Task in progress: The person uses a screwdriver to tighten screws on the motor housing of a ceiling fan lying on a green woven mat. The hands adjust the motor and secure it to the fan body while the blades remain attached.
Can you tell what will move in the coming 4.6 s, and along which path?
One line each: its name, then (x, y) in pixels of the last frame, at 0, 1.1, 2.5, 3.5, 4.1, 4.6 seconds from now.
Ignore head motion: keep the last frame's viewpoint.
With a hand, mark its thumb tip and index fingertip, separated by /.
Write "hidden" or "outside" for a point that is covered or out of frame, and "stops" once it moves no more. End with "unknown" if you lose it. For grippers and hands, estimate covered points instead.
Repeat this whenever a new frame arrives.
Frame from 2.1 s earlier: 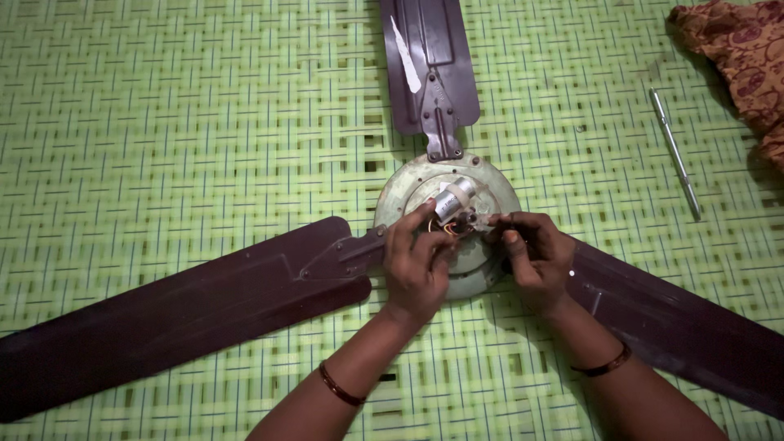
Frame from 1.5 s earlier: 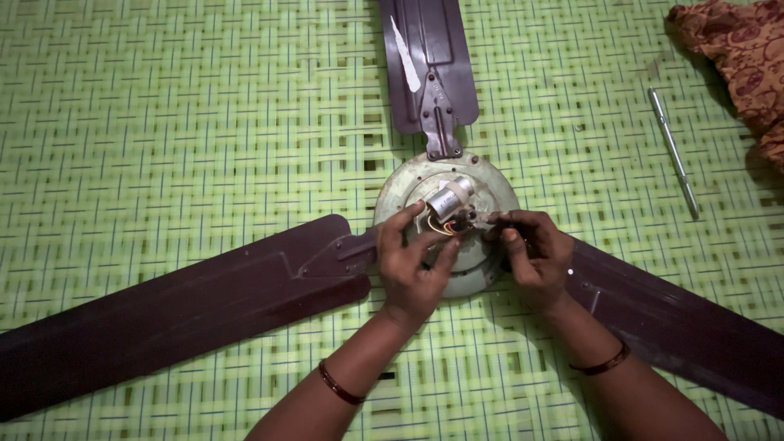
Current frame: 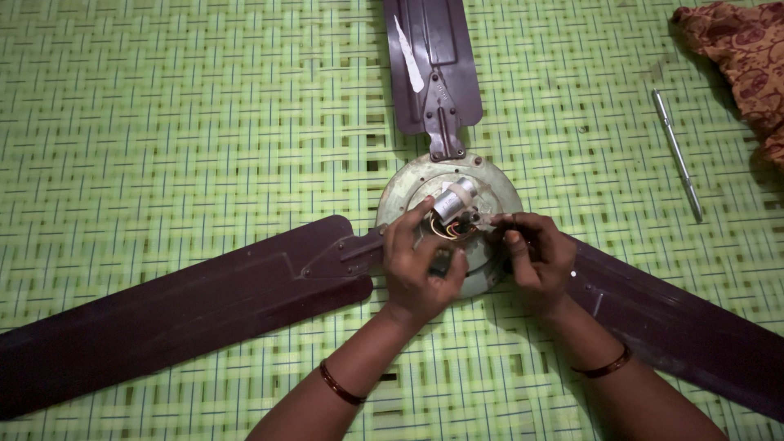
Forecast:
small black-handled screwdriver: (506, 227) (502, 234) (508, 230) (519, 228) (515, 213) (514, 214)
silver cylindrical capacitor: (454, 200) (450, 237) (450, 200) (452, 196) stops
left hand: (456, 251)/(445, 247) (460, 259)/(433, 218) (453, 249)/(443, 228) (475, 237)/(478, 210) (475, 225)/(470, 200) (477, 228)/(472, 202)
right hand: (512, 232)/(509, 221) (503, 237)/(497, 225) (514, 237)/(515, 237) (522, 238)/(526, 231) (526, 223)/(533, 203) (518, 219)/(520, 211)

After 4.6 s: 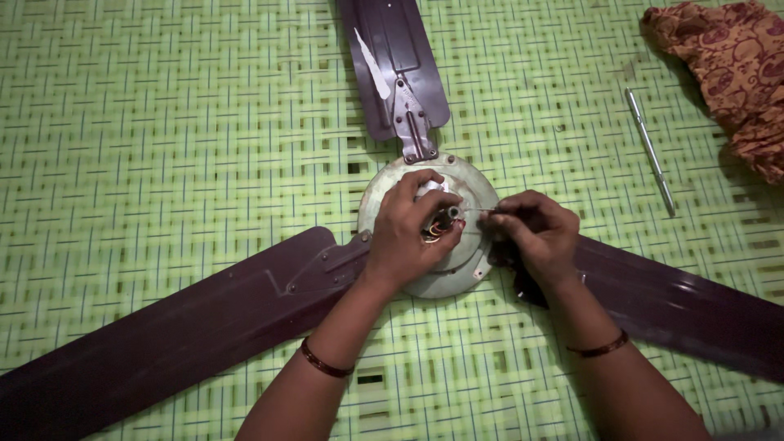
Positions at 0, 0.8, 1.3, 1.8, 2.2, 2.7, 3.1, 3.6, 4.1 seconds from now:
right hand: (501, 216)/(503, 209) (514, 211)/(511, 210) (516, 211)/(510, 231) (510, 209)/(508, 217) (509, 208)/(507, 215) (509, 208)/(508, 213) (508, 213)/(510, 208) (508, 211)/(506, 216) (510, 210)/(502, 226)

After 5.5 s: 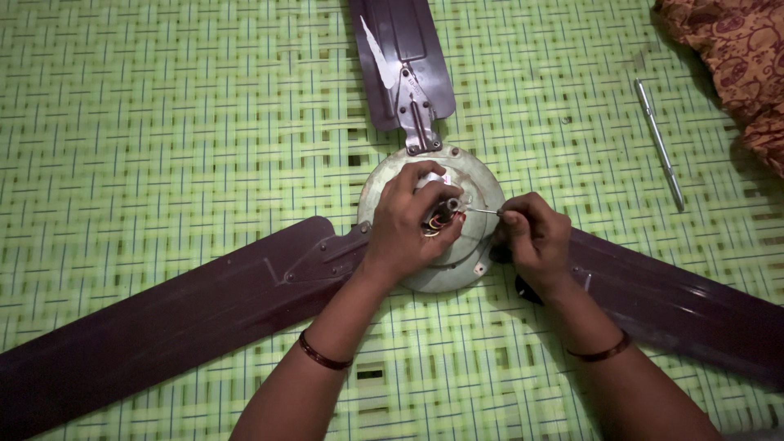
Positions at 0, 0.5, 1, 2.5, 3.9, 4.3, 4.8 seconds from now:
left hand: (460, 220)/(454, 194) (460, 220)/(454, 194) (461, 219)/(454, 194) (452, 235)/(453, 195) stops
right hand: (507, 210)/(504, 215) (504, 214)/(506, 212) (503, 213)/(503, 217) (501, 213)/(500, 221) (496, 215)/(494, 221) stops

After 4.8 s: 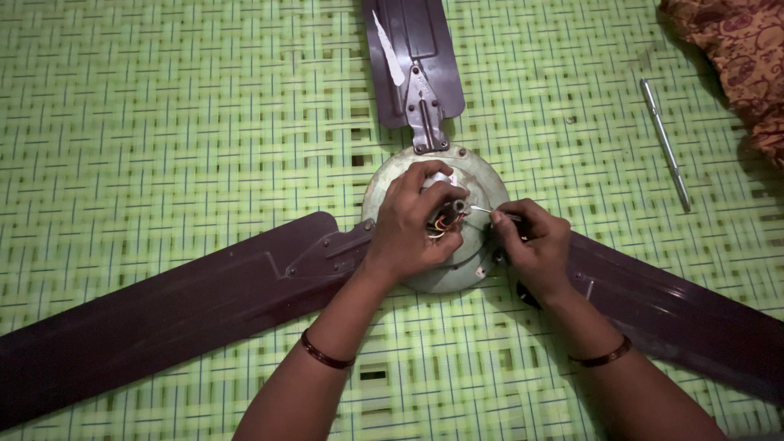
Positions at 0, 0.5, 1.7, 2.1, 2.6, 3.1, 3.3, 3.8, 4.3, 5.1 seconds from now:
small black-handled screwdriver: (503, 214) (503, 215) (498, 225) (497, 222) (516, 215) (507, 223) (518, 201) (502, 210) (491, 214) (488, 220)
silver cylindrical capacitor: (435, 184) (435, 185) (434, 185) (432, 185) (430, 209) (449, 236) (452, 234) (452, 232) stops
left hand: (455, 231)/(458, 194) (455, 230)/(459, 194) (455, 229)/(458, 194) (452, 231)/(455, 195) (447, 229)/(440, 183) (450, 231)/(452, 189) (447, 249)/(456, 199) (435, 251)/(443, 192) (464, 258)/(455, 201) (454, 250)/(457, 201)
right hand: (496, 214)/(495, 213) (497, 212)/(493, 219) (492, 221)/(496, 220) (493, 217)/(492, 227) (514, 211)/(507, 222) (512, 218)/(507, 224) (527, 209)/(518, 198) (476, 246)/(489, 204) (478, 236)/(479, 218) (479, 235)/(479, 223)

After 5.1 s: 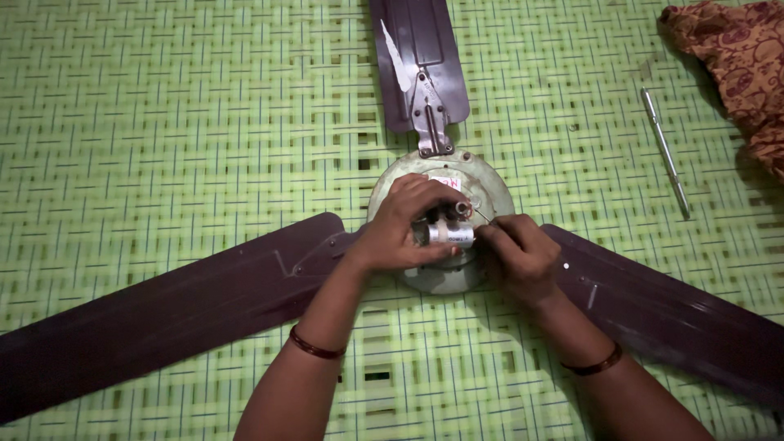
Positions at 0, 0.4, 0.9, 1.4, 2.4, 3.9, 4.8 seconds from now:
small black-handled screwdriver: (490, 224) (492, 224) (509, 220) (496, 231) (492, 226) (513, 211) (507, 203)
silver cylindrical capacitor: (450, 233) (451, 233) (456, 237) (451, 238) (451, 237) (449, 237) (438, 221)
left hand: (456, 253)/(460, 205) (454, 255)/(463, 203) (435, 261)/(463, 204) (448, 262)/(461, 206) (456, 253)/(458, 209) (442, 257)/(461, 207) (424, 229)/(454, 197)
right hand: (481, 239)/(482, 227) (484, 239)/(485, 227) (492, 247)/(498, 226) (476, 252)/(482, 236) (482, 238)/(484, 226) (509, 225)/(509, 204) (500, 220)/(498, 201)

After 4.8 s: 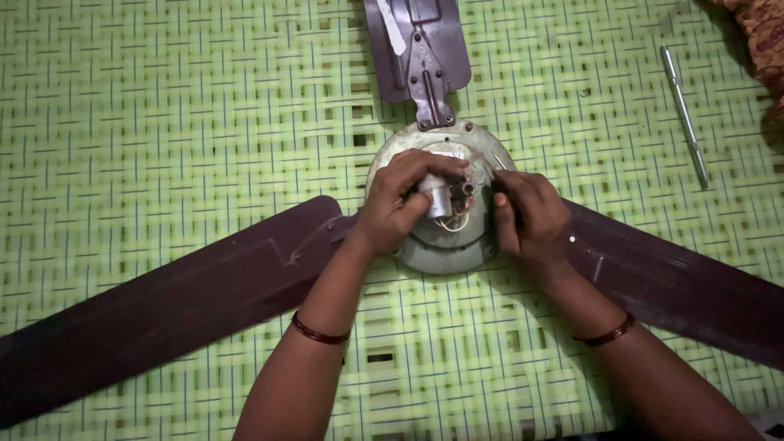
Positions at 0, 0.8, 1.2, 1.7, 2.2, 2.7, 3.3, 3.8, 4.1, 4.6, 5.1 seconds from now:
small black-handled screwdriver: (510, 175) (508, 179) (532, 166) (521, 178) (510, 210) (513, 189) (526, 177) (518, 174) (516, 165) (514, 187) (512, 191)
silver cylindrical capacitor: (437, 196) (437, 196) (433, 193) (445, 211) (445, 211) (453, 213) (454, 217) (442, 213) (433, 195) (445, 168) (456, 165)
left hand: (422, 205)/(453, 170) (424, 201)/(449, 173) (421, 201)/(440, 174) (445, 212)/(433, 188) (446, 214)/(432, 189) (458, 223)/(446, 172) (464, 238)/(458, 180) (444, 231)/(448, 164) (418, 191)/(418, 143) (469, 232)/(439, 155) (457, 202)/(457, 161)
right hand: (503, 193)/(501, 174) (513, 182)/(516, 175) (541, 178)/(539, 170) (533, 184)/(534, 176) (523, 211)/(520, 208) (525, 193)/(524, 190) (542, 188)/(534, 182) (511, 188)/(510, 170) (509, 188)/(511, 168) (526, 194)/(530, 174) (522, 196)/(517, 186)

